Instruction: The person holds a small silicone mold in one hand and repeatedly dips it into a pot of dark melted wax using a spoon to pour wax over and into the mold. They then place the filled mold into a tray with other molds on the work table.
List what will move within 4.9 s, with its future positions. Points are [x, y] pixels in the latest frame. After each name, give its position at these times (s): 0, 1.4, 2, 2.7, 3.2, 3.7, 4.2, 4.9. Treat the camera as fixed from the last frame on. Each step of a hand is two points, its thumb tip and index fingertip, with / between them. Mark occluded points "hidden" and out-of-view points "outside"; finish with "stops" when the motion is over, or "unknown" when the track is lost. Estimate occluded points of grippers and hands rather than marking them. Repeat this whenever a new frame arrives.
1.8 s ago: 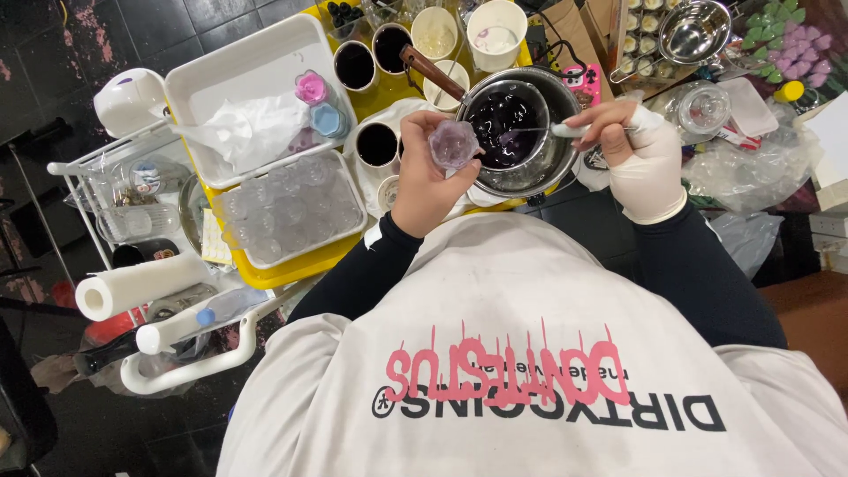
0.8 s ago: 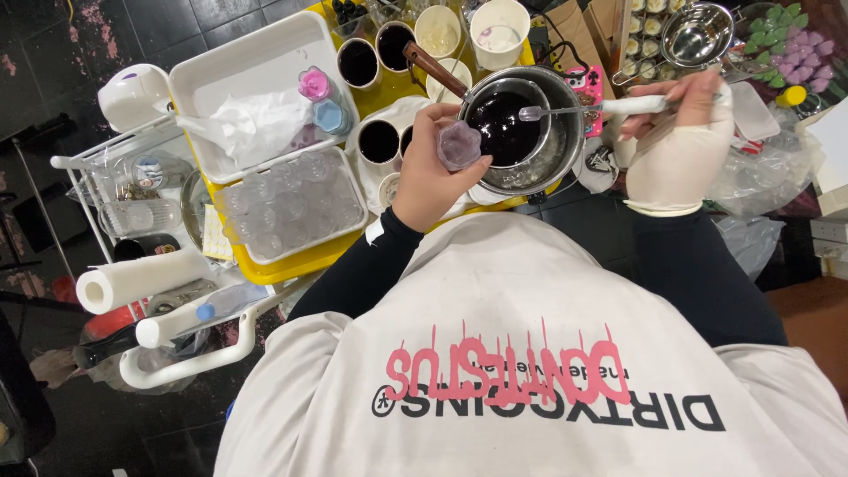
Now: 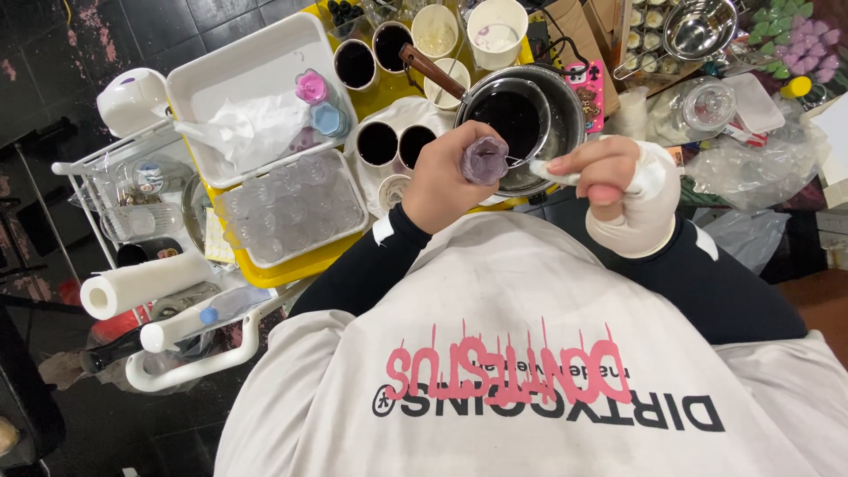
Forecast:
translucent purple flower mold: [485, 160] [471, 153] [468, 162] [476, 170] [472, 172] [486, 168] [488, 165] [499, 134]
white-handled metal spoon: [535, 167] [524, 172] [520, 175] [515, 183] [503, 200] [531, 195] [525, 190] [547, 164]
left hand: [498, 179]/[498, 148] [484, 158]/[476, 128] [489, 167]/[482, 137] [499, 196]/[498, 168] [495, 186]/[493, 157] [486, 172]/[497, 142] [493, 168]/[502, 142] [491, 124]/[512, 107]
right hand: [587, 194]/[586, 190] [596, 197]/[580, 193] [573, 252]/[573, 217] [572, 272]/[578, 221] [540, 285]/[553, 246] [561, 270]/[573, 233] [581, 255]/[575, 225] [605, 227]/[601, 199]

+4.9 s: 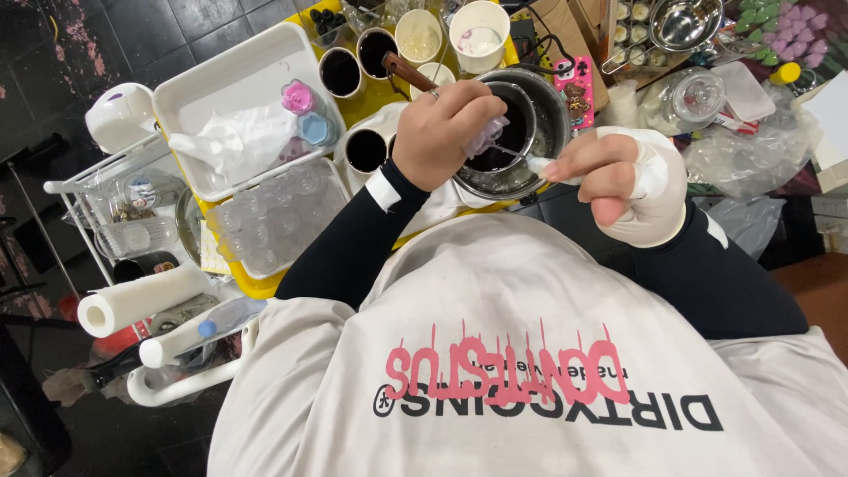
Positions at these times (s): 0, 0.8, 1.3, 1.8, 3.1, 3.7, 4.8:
translucent purple flower mold: [486, 134] [441, 132] [389, 127] [401, 139] [417, 139] [462, 120] [491, 120]
white-handled metal spoon: [533, 162] [526, 144] [556, 117] [545, 126] [595, 107] [554, 166] [510, 171]
left hand: [479, 124]/[498, 107] [460, 158]/[430, 118] [362, 114]/[389, 89] [375, 121]/[393, 101] [393, 118]/[410, 104] [431, 97]/[453, 79] [475, 88]/[492, 89]
right hand: [591, 223]/[588, 195] [542, 140]/[547, 151] [618, 107]/[593, 119] [578, 139]/[575, 146] [649, 64]/[633, 95] [620, 224]/[607, 194] [519, 249]/[537, 218]

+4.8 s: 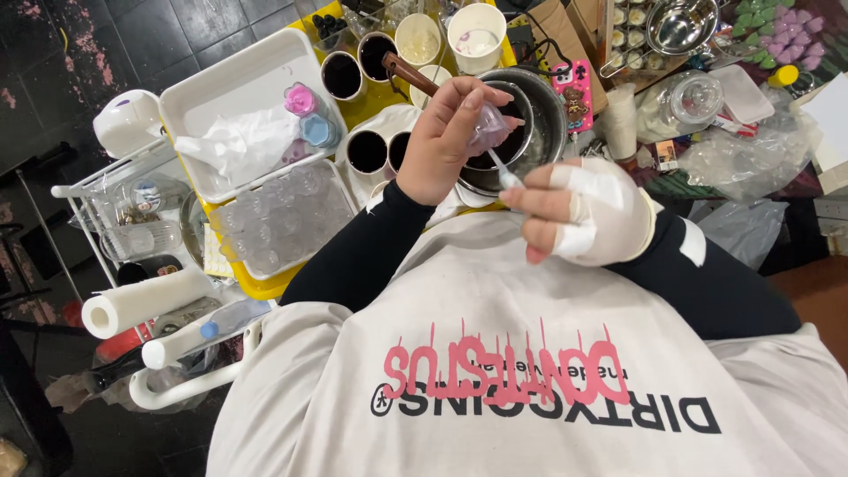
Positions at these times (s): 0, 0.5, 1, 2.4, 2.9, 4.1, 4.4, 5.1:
translucent purple flower mold: [488, 127] [488, 119] [491, 120] [485, 114] [493, 118] [486, 120] [484, 116] [488, 108]
white-handled metal spoon: [507, 178] [508, 182] [516, 181] [522, 153] [515, 168] [523, 161] [520, 186] [539, 162]
left hand: [472, 96]/[488, 96] [476, 87]/[492, 88] [486, 90]/[497, 90] [454, 68]/[487, 88] [475, 74]/[500, 92] [460, 73]/[485, 85] [462, 71]/[484, 83] [472, 77]/[499, 68]
right hand: [518, 254]/[535, 224] [518, 256]/[536, 228] [528, 253]/[548, 227] [546, 224]/[554, 195] [521, 248]/[542, 215] [550, 228]/[554, 200] [536, 267]/[556, 230] [560, 249]/[571, 209]

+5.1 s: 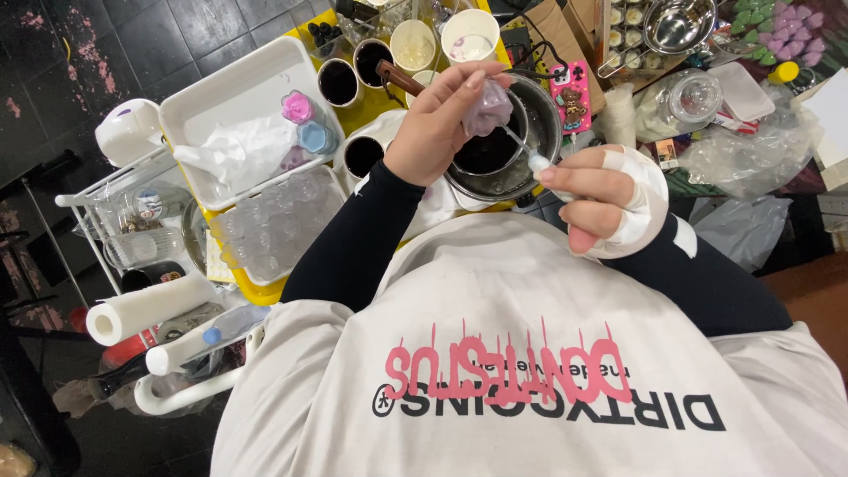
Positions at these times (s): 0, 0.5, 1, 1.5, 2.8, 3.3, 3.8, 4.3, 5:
translucent purple flower mold: [486, 109] [486, 112] [489, 116] [488, 119] [492, 120] [489, 122] stops
white-handled metal spoon: [537, 162] [521, 168] [517, 160] [530, 176] [509, 180] [505, 185] [506, 191] [507, 195] [501, 166]
left hand: [470, 77]/[497, 68] [467, 76]/[494, 80] [474, 79]/[493, 87] [471, 82]/[488, 89] [484, 89]/[499, 95] [481, 89]/[495, 99] [476, 85]/[492, 98] [473, 91]/[488, 101] [472, 91]/[489, 99]
right hand: [558, 248]/[569, 207] [529, 250]/[550, 212] [524, 247]/[542, 205] [564, 246]/[567, 212] [516, 257]/[532, 226] [508, 263]/[516, 236] [512, 268]/[527, 237] [515, 272]/[530, 240] [509, 240]/[528, 211]

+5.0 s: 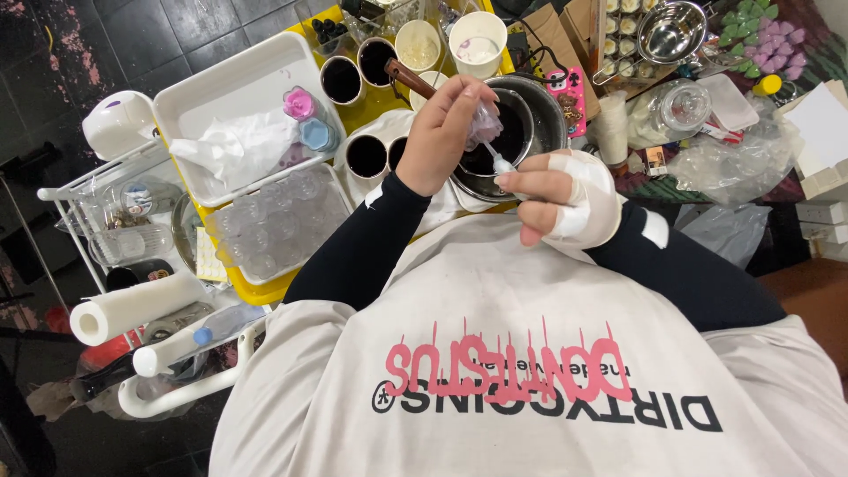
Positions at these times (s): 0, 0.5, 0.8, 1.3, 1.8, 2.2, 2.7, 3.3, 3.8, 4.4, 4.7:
translucent purple flower mold: [484, 122] [482, 120] [479, 118] [484, 116] [479, 116] [479, 117] [478, 114] [477, 109] [488, 115] [459, 118] [448, 138]
white-handled metal spoon: [501, 164] [525, 153] [541, 169] [544, 162] [538, 169] [533, 170] [549, 167] [541, 174] [536, 157] [546, 139] [518, 155]
left hand: [471, 90]/[488, 98] [468, 86]/[491, 97] [463, 82]/[483, 91] [466, 83]/[487, 91] [459, 81]/[482, 89] [459, 81]/[481, 89] [455, 75]/[478, 84] [453, 73]/[477, 83] [486, 94]/[493, 90] [432, 77]/[457, 87] [419, 100]/[445, 107]
right hand: [508, 239]/[527, 209] [557, 217]/[558, 190] [603, 228]/[582, 202] [616, 217]/[588, 188] [605, 225]/[582, 200] [583, 233]/[574, 205] [621, 226]/[597, 196] [597, 221]/[585, 202] [587, 178]/[576, 174] [571, 137]/[569, 148] [538, 150]/[537, 158]

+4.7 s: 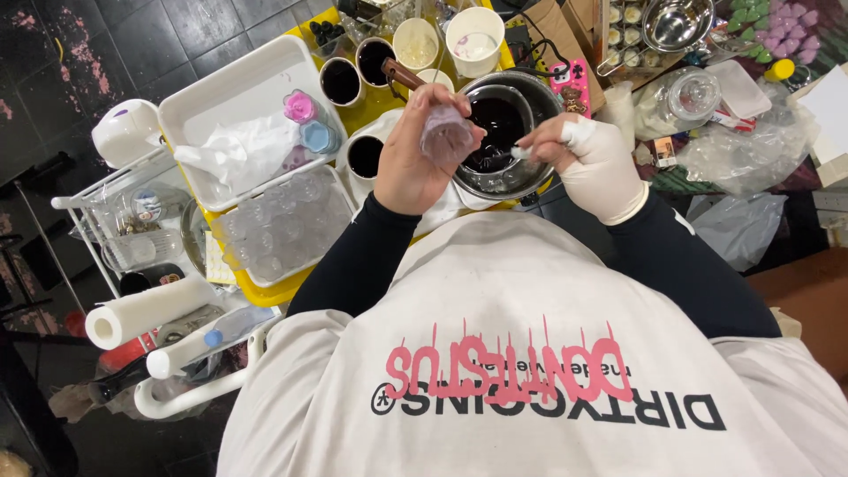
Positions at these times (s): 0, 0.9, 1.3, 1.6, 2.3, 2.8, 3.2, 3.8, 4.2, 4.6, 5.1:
translucent purple flower mold: [447, 136] [423, 147] [428, 152] [441, 152] [457, 131] [489, 117] [510, 112] [482, 97] [464, 116] stops
white-handled metal spoon: [518, 152] [581, 133] [584, 132] [590, 119] [627, 111] [601, 163] [576, 161] [600, 124] [572, 127] [589, 132] [612, 116]
left hand: [417, 99]/[443, 105] [379, 117]/[421, 96] [386, 121]/[427, 110] [400, 120]/[438, 112] [431, 101]/[447, 88] [459, 76]/[486, 69] [481, 75]/[510, 86] [447, 78]/[470, 53] [427, 94]/[454, 70] [423, 97]/[452, 76] [420, 85]/[460, 58]
right hand: [538, 147]/[537, 155] [638, 108]/[632, 97] [641, 106]/[633, 89] [648, 93]/[641, 81] [691, 76]/[695, 55] [691, 207]/[663, 175] [636, 215]/[622, 189] [676, 107]/[654, 115] [657, 115]/[616, 135] [683, 111]/[643, 144] [726, 87]/[676, 109]

